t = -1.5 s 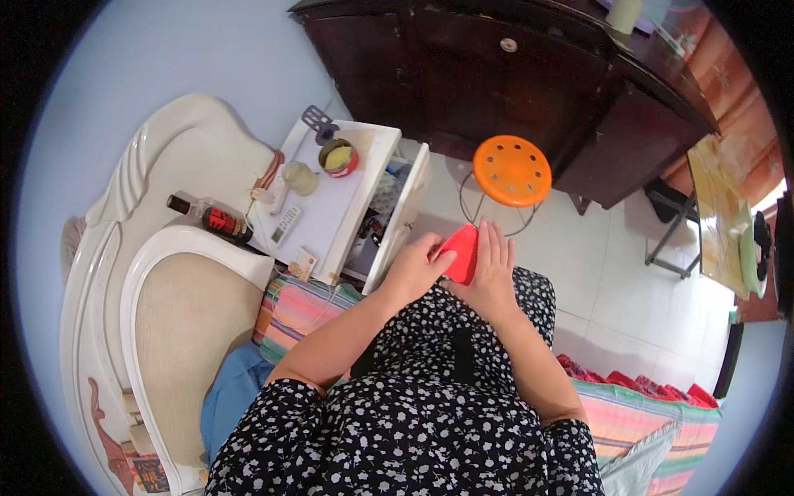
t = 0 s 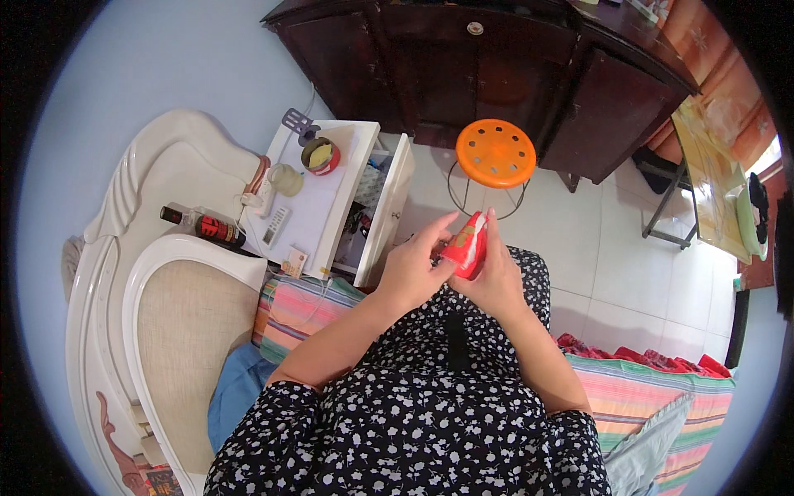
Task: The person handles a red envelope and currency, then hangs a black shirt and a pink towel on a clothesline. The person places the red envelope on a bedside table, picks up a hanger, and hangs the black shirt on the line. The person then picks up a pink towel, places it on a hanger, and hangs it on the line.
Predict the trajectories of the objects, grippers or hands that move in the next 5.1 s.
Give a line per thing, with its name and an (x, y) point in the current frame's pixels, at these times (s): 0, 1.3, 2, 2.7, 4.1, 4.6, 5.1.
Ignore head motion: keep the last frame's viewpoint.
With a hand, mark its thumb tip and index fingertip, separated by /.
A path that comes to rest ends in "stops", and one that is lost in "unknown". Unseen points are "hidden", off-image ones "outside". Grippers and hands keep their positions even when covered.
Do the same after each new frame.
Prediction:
red envelope: (466, 247) (477, 245) (487, 255) (483, 255) (457, 255) (487, 250) (460, 232)
stack of pink and green banknotes: hidden hidden (474, 247) (465, 250) (422, 236) (430, 237) (451, 252)
left hand: (459, 255)/(450, 219) (445, 279)/(464, 272) (460, 278)/(468, 271) (471, 274)/(466, 254) (423, 259)/(429, 249) (410, 244)/(414, 232) (425, 258)/(437, 245)
right hand: (449, 275)/(495, 211) (464, 270)/(489, 226) (473, 255)/(500, 222) (480, 253)/(497, 223) (497, 248)/(476, 249) (511, 251)/(506, 238) (483, 253)/(471, 237)

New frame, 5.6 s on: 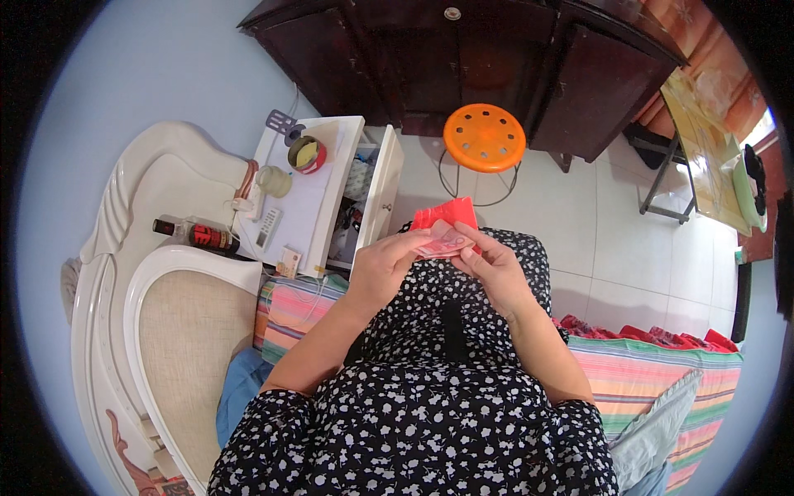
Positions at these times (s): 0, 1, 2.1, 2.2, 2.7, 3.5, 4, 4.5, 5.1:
red envelope: (447, 217) (432, 222) (424, 249) (415, 253) (426, 278) (418, 279) (421, 279) (421, 277) (423, 229)
stack of pink and green banknotes: (442, 242) (444, 250) (469, 268) (474, 262) (468, 257) (462, 252) (458, 246) (456, 248) (448, 268)
left hand: (414, 250)/(426, 235) (428, 263)/(448, 245) (453, 281)/(471, 255) (450, 272)/(458, 238) (434, 252)/(433, 236) (429, 245)/(436, 245) (420, 238)/(423, 221) (426, 243)/(425, 239) (430, 298)/(439, 235)
right hand: (464, 248)/(455, 227) (462, 256)/(450, 234) (469, 256)/(462, 251) (471, 255)/(462, 252) (467, 257)/(460, 250) (468, 252)/(458, 242) (467, 253)/(456, 246) (461, 256)/(451, 253) (452, 246)/(450, 242)

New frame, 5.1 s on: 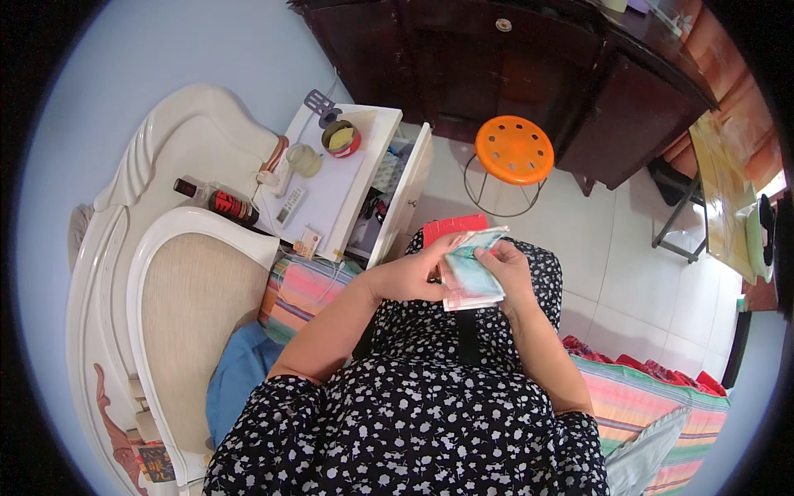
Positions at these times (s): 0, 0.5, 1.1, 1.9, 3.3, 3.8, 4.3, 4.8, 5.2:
red envelope: (453, 229) (458, 242) (484, 229) (493, 275) (487, 276) (487, 274) (482, 279) (484, 280) (494, 297)
stack of pink and green banknotes: (471, 270) (477, 267) (442, 276) (462, 285) (462, 297) (461, 295) (458, 306) (441, 309) (450, 257)
left hand: (452, 297)/(467, 237) (465, 278)/(478, 232) (432, 273)/(446, 248) (441, 287)/(465, 277) (446, 292)/(465, 282) (443, 294)/(463, 283) (453, 302)/(460, 293) (421, 299)/(446, 295) (425, 257)/(434, 241)
right hand: (478, 251)/(476, 246) (477, 260)/(473, 252) (504, 240)/(510, 222) (494, 297)/(493, 293) (481, 318)/(492, 235) (481, 317)/(487, 237) (473, 322)/(474, 244) (484, 320)/(476, 254) (485, 309)/(471, 257)

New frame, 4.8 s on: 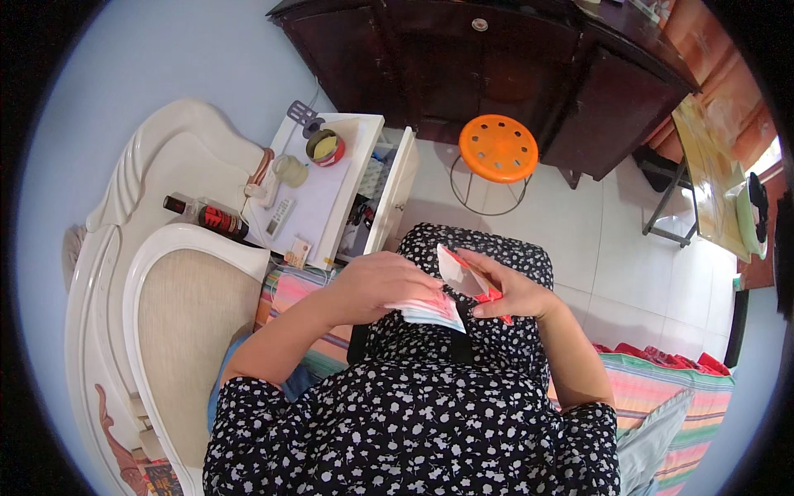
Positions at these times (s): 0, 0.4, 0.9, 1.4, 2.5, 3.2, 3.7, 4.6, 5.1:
red envelope: (471, 279) (483, 295) (483, 276) (484, 266) (474, 279) (460, 287) (489, 241) (489, 242) (491, 260)
stack of pink and green banknotes: (429, 310) (435, 258) (447, 265) (448, 243) (455, 268) (446, 268) (450, 255) (460, 225) (477, 248)
left hand: (409, 302)/(433, 296) (410, 260)/(419, 243) (450, 256)/(445, 216) (436, 232)/(434, 215) (436, 285)/(449, 281) (441, 278)/(452, 272) (450, 261)/(464, 256) (434, 222)/(449, 216) (459, 242)/(478, 239)
right hand: (475, 319)/(462, 254) (474, 308)/(457, 257) (474, 262)/(469, 229) (499, 251)/(474, 238) (466, 290)/(467, 245) (449, 299)/(439, 252) (490, 280)/(475, 234) (496, 272)/(475, 233) (489, 287)/(466, 241)

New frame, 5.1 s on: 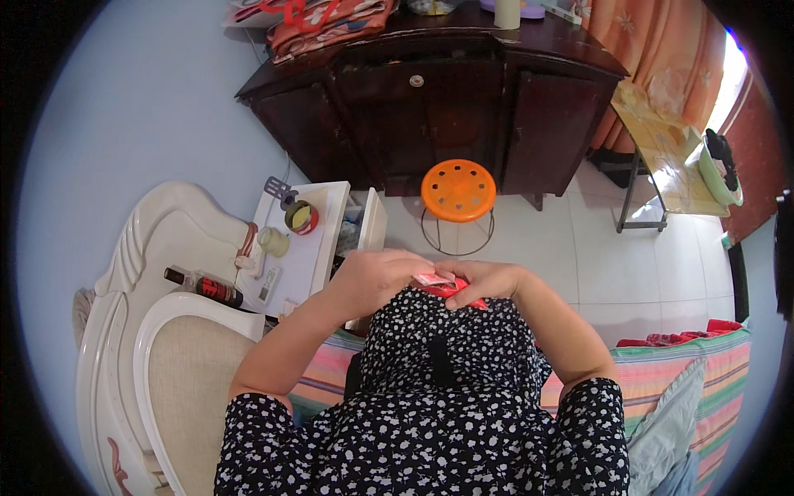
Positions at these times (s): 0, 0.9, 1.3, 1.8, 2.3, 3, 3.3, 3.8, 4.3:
red envelope: (447, 288) (446, 291) (424, 264) (435, 263) (447, 239) (438, 237) (419, 242) (387, 245) (376, 257)
stack of pink and green banknotes: (427, 278) (422, 283) (400, 243) (410, 242) (412, 238) hidden hidden hidden hidden
left hand: (411, 276)/(426, 270) (406, 283)/(416, 276) (397, 255)/(398, 249) (401, 257)/(401, 255) (418, 255)/(418, 257) (419, 255)/(419, 247) (386, 245)/(379, 234) (363, 257)/(370, 249) (360, 273)/(357, 270)
right hand: (446, 309)/(425, 277) (445, 315)/(415, 279) (461, 282)/(434, 262) (448, 256)/(441, 253) (470, 232)/(460, 229) (465, 233)/(449, 226) (433, 238)/(428, 230) (394, 256)/(394, 242) (394, 248)/(382, 258)

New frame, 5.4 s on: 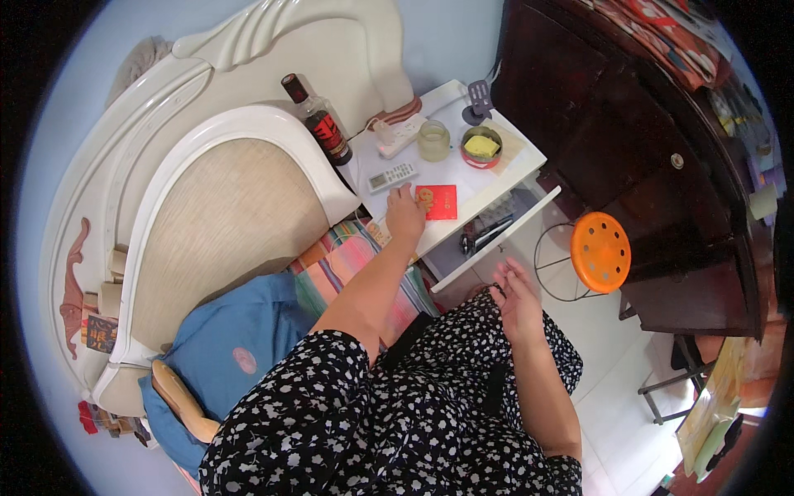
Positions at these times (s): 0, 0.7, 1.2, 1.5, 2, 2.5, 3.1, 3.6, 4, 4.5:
folded brownish banknote: (378, 231) (386, 226) (437, 196) (439, 200) (431, 198) (429, 197) (431, 198) (431, 198) hidden hidden
white nightstand drawer: (491, 234) (491, 234) (491, 234) (491, 234) (505, 228) (481, 222) (483, 200) (483, 200) (483, 200) hidden
left hand: (418, 202)/(408, 183) (384, 229)/(368, 204) (430, 187)/(433, 180) (429, 198)/(434, 183) (426, 210)/(425, 194) (430, 218)/(433, 203) (440, 222)/(442, 202) (567, 345)/(575, 335) (646, 299)/(638, 291) (702, 397)/(699, 401)
right hand: (512, 272)/(509, 259) (513, 293)/(509, 283) (463, 284)/(464, 269) (436, 263)/(446, 233) (452, 239)/(474, 215) (465, 215)/(498, 215) (480, 241)/(494, 228) (607, 317)/(597, 306) (685, 346)/(682, 341) (683, 435)/(682, 428)

